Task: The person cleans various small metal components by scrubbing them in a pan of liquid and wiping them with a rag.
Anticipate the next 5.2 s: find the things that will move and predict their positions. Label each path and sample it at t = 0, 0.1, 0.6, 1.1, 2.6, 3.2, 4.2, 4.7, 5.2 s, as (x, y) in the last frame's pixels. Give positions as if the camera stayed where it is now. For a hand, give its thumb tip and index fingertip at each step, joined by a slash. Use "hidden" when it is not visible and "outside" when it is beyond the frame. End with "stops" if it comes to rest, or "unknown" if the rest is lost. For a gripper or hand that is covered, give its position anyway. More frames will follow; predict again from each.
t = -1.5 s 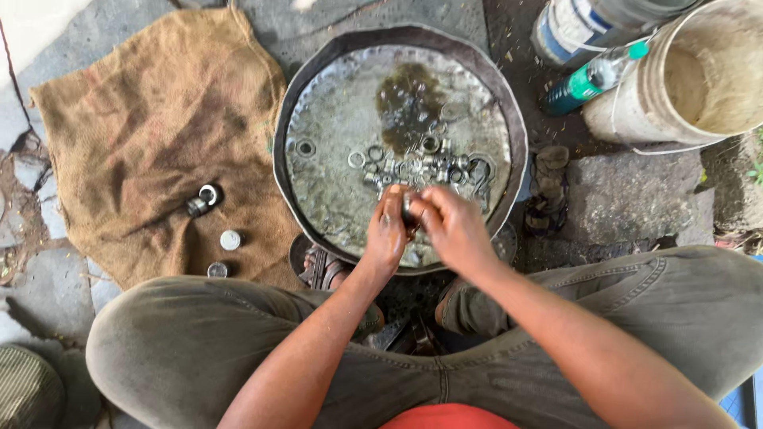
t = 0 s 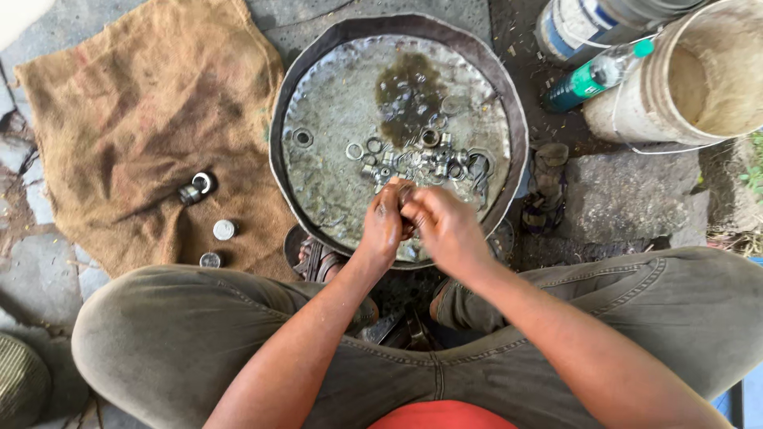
small reddish-brown sandpaper piece: hidden (424, 179) (424, 179) (425, 180) (423, 179) (413, 191) (425, 178) stops

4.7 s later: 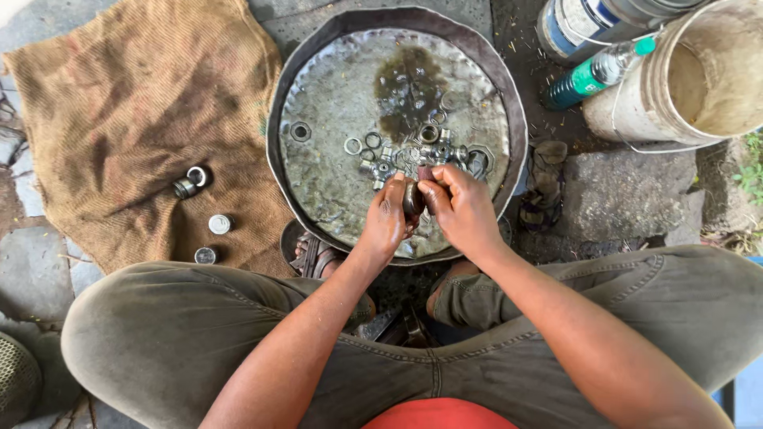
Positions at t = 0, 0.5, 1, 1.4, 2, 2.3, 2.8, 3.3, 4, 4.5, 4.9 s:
small reddish-brown sandpaper piece: (424, 178) (427, 178) (426, 178) (411, 194) (429, 175) (422, 178) (427, 177) (423, 179) (423, 179) (427, 178) (412, 192)

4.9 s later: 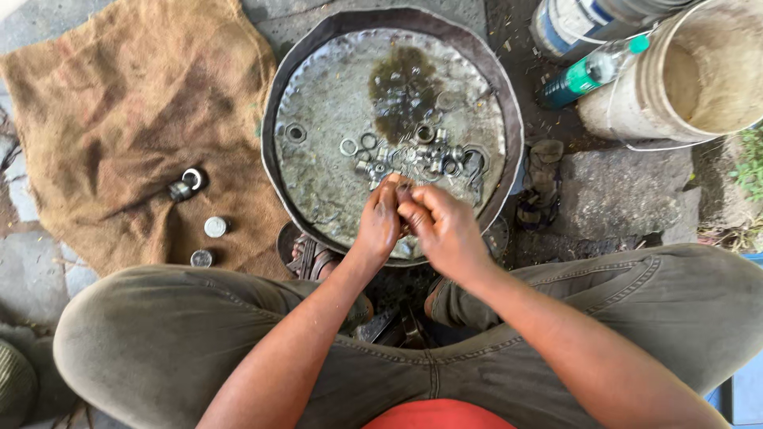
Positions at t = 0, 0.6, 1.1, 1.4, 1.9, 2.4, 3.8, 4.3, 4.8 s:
small reddish-brown sandpaper piece: (408, 189) (416, 186) (414, 183) (424, 173) (425, 172) (424, 171) (406, 186) (416, 172) (419, 190)
left hand: (392, 179)/(412, 186) (392, 174)/(412, 185) (390, 174)/(412, 185) (391, 177)/(414, 186) (390, 176)/(414, 190) (388, 176)/(413, 185) (379, 154)/(397, 166) (400, 164)/(407, 190) (390, 155)/(408, 188)
right hand: (411, 194)/(415, 195) (413, 196)/(416, 197) (412, 193)/(416, 195) (414, 193)/(416, 190) (418, 193)/(418, 195) (415, 191)/(417, 192) (409, 201)/(415, 193) (414, 187)/(418, 190) (424, 186)/(415, 185)

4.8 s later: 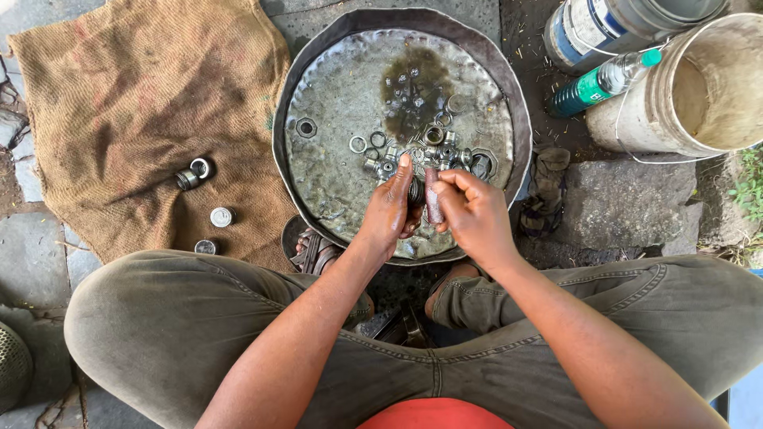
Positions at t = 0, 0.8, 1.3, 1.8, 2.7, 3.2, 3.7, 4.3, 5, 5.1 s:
round metal bearing cup: (416, 191) (418, 192) (405, 190) (400, 185) (408, 188) (410, 190) (425, 189) (414, 188) (401, 191) (404, 189)
small reddish-brown sandpaper piece: (433, 194) (424, 178) (410, 190) (411, 185) (418, 186) (418, 188) (433, 166) (432, 168) (415, 188) (419, 184)
left hand: (405, 158)/(420, 191) (400, 167)/(418, 207) (388, 168)/(410, 202) (391, 168)/(413, 200) (391, 172)/(422, 196) (398, 164)/(419, 199) (410, 164)/(428, 198) (397, 166)/(411, 180) (391, 159)/(412, 172) (392, 162)/(408, 173)
right hand: (438, 190)/(428, 189) (417, 204)/(426, 168) (420, 204)/(420, 172) (422, 208)/(424, 173) (428, 202)/(427, 170) (433, 204)/(430, 168) (444, 185)/(432, 160) (427, 201)/(426, 162) (424, 214)/(425, 175) (429, 209)/(429, 170)

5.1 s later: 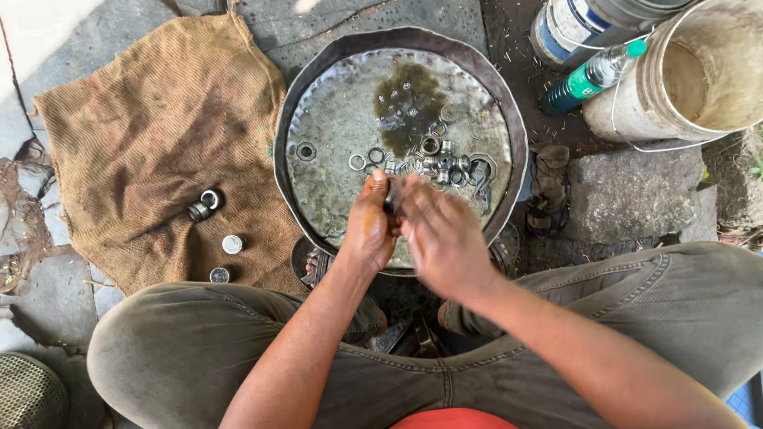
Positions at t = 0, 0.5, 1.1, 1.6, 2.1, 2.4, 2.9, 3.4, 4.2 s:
round metal bearing cup: (390, 198) (386, 202) (391, 198) (394, 201) (385, 204) (384, 203) (387, 198) (413, 205) (388, 202)
small reddish-brown sandpaper piece: (397, 193) (392, 201) (409, 191) (407, 185) (391, 205) (388, 202) (396, 196) (421, 184) (394, 196)
left hand: (375, 173)/(392, 182) (375, 176)/(407, 188) (370, 172)/(391, 181) (371, 176)/(390, 187) (373, 176)/(388, 187) (369, 178)/(389, 186) (376, 175)/(392, 186) (399, 183)/(414, 197) (376, 180)/(394, 181)
right hand: (408, 217)/(406, 178) (403, 223)/(403, 188) (409, 213)/(407, 179) (404, 218)/(401, 182) (407, 218)/(402, 183) (402, 222)/(398, 183) (400, 224)/(403, 181) (417, 200)/(405, 177) (406, 221)/(404, 187)

